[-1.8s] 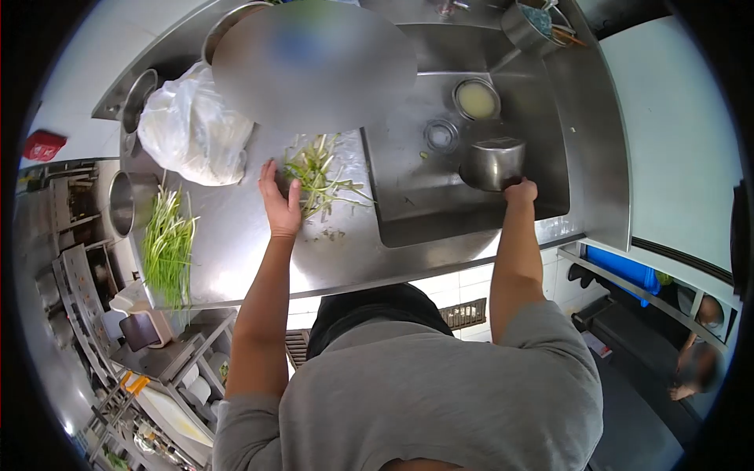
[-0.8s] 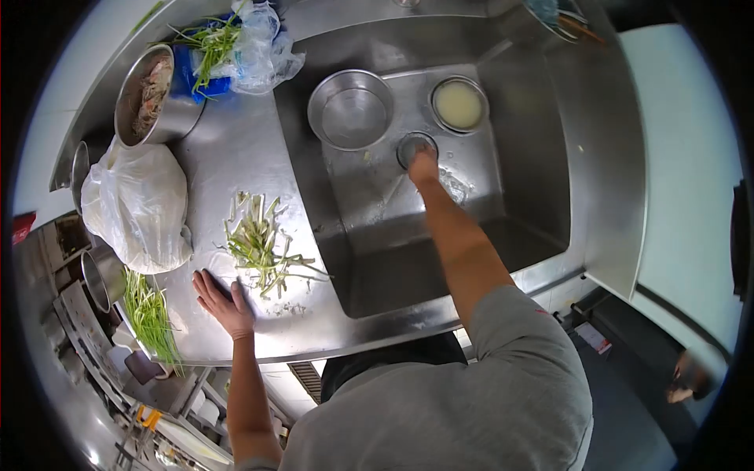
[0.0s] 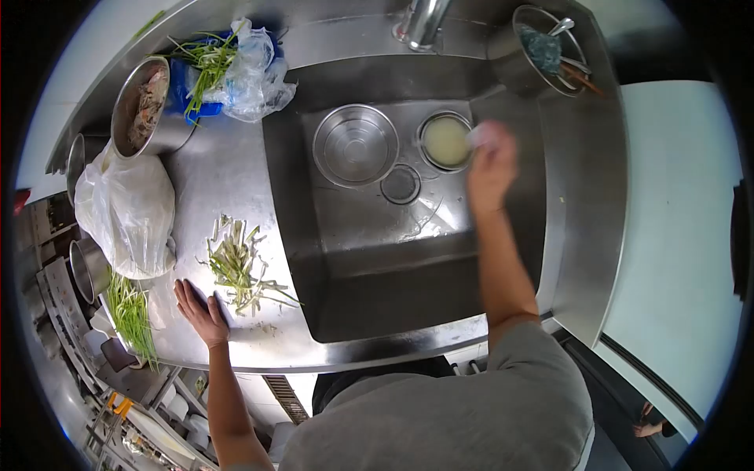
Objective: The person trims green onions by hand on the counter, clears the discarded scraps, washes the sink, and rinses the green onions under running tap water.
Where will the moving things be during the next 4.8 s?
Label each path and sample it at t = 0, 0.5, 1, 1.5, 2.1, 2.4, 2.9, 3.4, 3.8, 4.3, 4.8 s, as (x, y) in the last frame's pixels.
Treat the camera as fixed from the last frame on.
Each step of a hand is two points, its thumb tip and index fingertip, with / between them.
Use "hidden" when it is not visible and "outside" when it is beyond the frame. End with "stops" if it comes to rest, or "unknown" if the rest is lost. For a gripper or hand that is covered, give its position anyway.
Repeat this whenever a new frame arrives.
pile of green onion trimmings: (240, 265) (243, 259) (322, 192) (344, 178) hidden hidden hidden hidden hidden hidden hidden
bundle of blue and clear plastic bags with green scraps: (230, 73) (230, 73) (230, 73) (230, 73) (231, 66) (339, 139) (355, 155) stops
left hand: (209, 296)/(184, 282) (230, 273)/(207, 249) (265, 223)/(269, 180) (231, 240)/(208, 228) (233, 237)/(205, 226) (232, 237)/(206, 226) (288, 349)/(230, 332) (286, 225)/(250, 190) (160, 288)/(142, 290) (253, 294)/(231, 267) (132, 321)/(130, 318)
right hand: (481, 141)/(487, 125) (306, 237)/(300, 221) (327, 174)/(314, 165) (270, 77)/(297, 50) (230, 74)/(224, 59) (343, 153)/(342, 129) (328, 193)/(337, 166) (348, 184)/(348, 167) (209, 221)/(200, 191) (282, 152)/(317, 139) (158, 313)/(144, 286)

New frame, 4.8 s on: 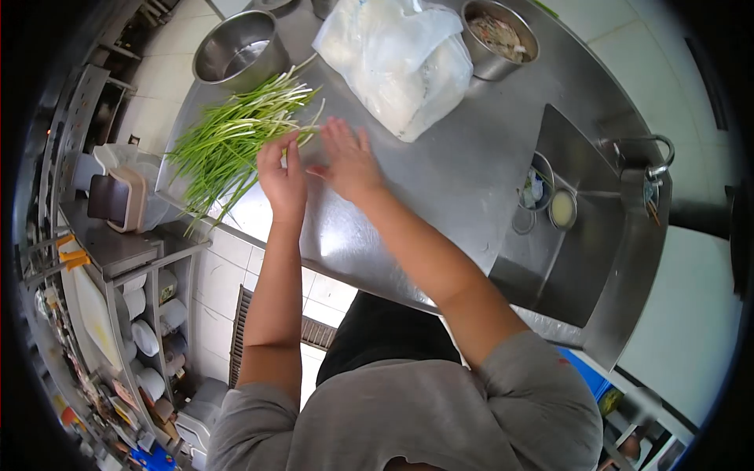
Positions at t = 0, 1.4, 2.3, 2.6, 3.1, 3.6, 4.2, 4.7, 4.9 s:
steel pot: (535, 184) (535, 184) (598, 181) (588, 102) (582, 122) stops
left hand: (297, 144)/(297, 137) (505, 189)/(496, 185) (564, 186)/(561, 174) (558, 103)/(552, 104) (536, 173)/(536, 150) stops
right hand: (323, 168)/(338, 127) (593, 171)/(611, 157) (635, 148)/(619, 132) (635, 158)/(617, 143) (523, 184)/(525, 179) (481, 200)/(479, 185) (514, 222)/(514, 215) (511, 222)/(509, 215) (503, 222)/(499, 213)

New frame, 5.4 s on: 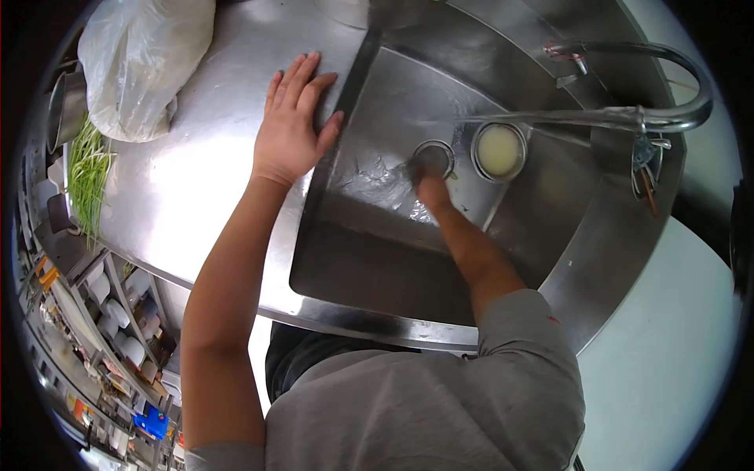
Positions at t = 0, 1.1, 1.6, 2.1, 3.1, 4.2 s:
left hand: (335, 111)/(333, 73) (334, 112)/(329, 75) (335, 112)/(332, 74) (335, 111)/(331, 75) (334, 114)/(328, 76) (558, 109)/(542, 97)
right hand: (416, 183)/(412, 176) (437, 128)/(437, 127) (436, 169)/(439, 161) (430, 187)/(430, 188) (332, 168)/(324, 170) (548, 101)/(515, 81)

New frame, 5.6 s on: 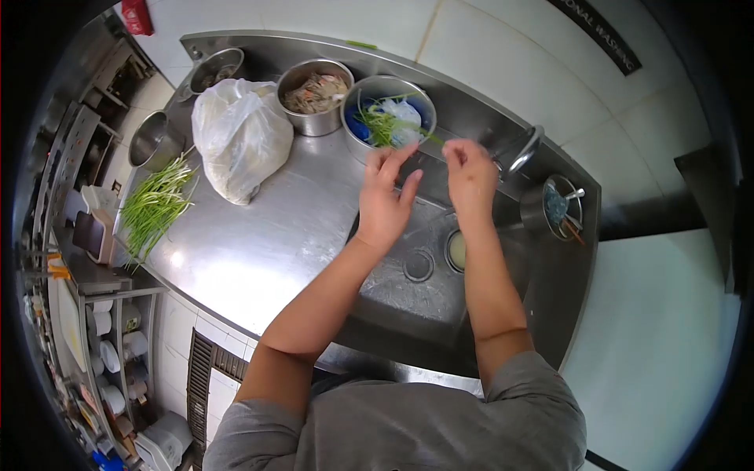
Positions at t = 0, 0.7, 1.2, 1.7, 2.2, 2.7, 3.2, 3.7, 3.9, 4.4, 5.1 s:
single long green onion leaf: (424, 133) (486, 151) (481, 209) (444, 181) (385, 174) (335, 191) (329, 268) (215, 265) hidden hidden hidden
left hand: (421, 175)/(417, 158) (402, 117)/(399, 109) (472, 216)/(469, 208) (449, 175)/(448, 171) (346, 131)/(347, 128) (332, 187)/(332, 184) (330, 267)/(328, 266) (209, 272)/(208, 268) (143, 232)/(143, 228) (217, 225)/(209, 205) (223, 224)/(216, 205)
right hand: (448, 148)/(452, 147) (558, 202)/(560, 201) (499, 210)/(499, 205) (433, 214)/(430, 203) (433, 227)/(432, 221) (422, 153)/(422, 136) (486, 188)/(494, 180) (476, 210)/(477, 203) (442, 244)/(441, 235) (333, 106)/(337, 93) (356, 57)/(359, 58)

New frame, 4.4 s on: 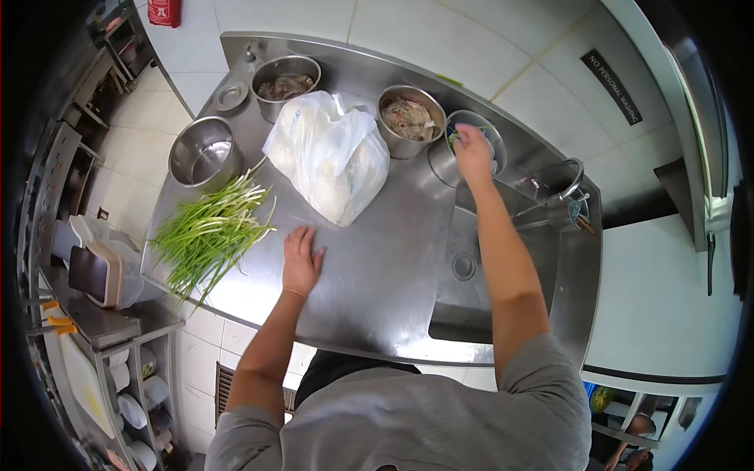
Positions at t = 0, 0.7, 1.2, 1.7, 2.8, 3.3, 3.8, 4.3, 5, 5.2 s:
bunch of green onions: (210, 233) (210, 233) (210, 233) (210, 233) (214, 243) (221, 224) (207, 203) (379, 176) (375, 269) (378, 272)
short green onion piece: (450, 80) (473, 92) hidden hidden hidden hidden hidden hidden hidden hidden
left hand: (322, 250)/(312, 229) (329, 248)/(316, 229) (330, 253)/(324, 238) (356, 283)/(349, 276) (234, 268)/(217, 209) (218, 227)/(217, 216) (205, 210)/(209, 189) (365, 187)/(373, 156) (375, 274)/(386, 261) (380, 283)/(393, 248)
right hand: (458, 140)/(461, 129) (466, 97)/(466, 98) (526, 217)/(532, 198) (504, 307)/(506, 299) (439, 350)/(442, 342) (436, 360)/(439, 351) (440, 365)/(442, 356) (399, 328)/(403, 309) (480, 278)/(473, 270) (470, 287)/(469, 279)

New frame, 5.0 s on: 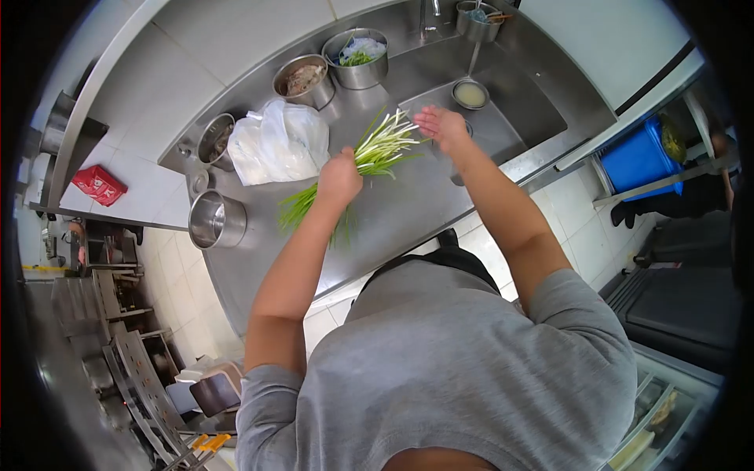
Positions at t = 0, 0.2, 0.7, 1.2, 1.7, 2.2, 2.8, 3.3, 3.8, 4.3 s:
bunch of green onions: (352, 168) (366, 172) (372, 168) (372, 169) (367, 167) (361, 180) (360, 183) (358, 179) (361, 175) (367, 161)
left hand: (353, 169)/(350, 155) (372, 177)/(357, 149) (406, 198)/(378, 175) (379, 173)/(354, 167) (367, 166)/(354, 160) (382, 194)/(380, 185) (371, 163)/(367, 159) (375, 159)/(373, 158) (380, 145)/(369, 138) (394, 140)/(390, 141)
right hand: (428, 107)/(422, 109) (437, 122)/(435, 120) (464, 91)/(463, 84) (440, 64)/(430, 50) (422, 72)/(417, 73) (378, 155)/(375, 155) (378, 155)/(376, 154) (388, 149)/(387, 149) (399, 135)/(392, 137) (410, 117)/(405, 116)

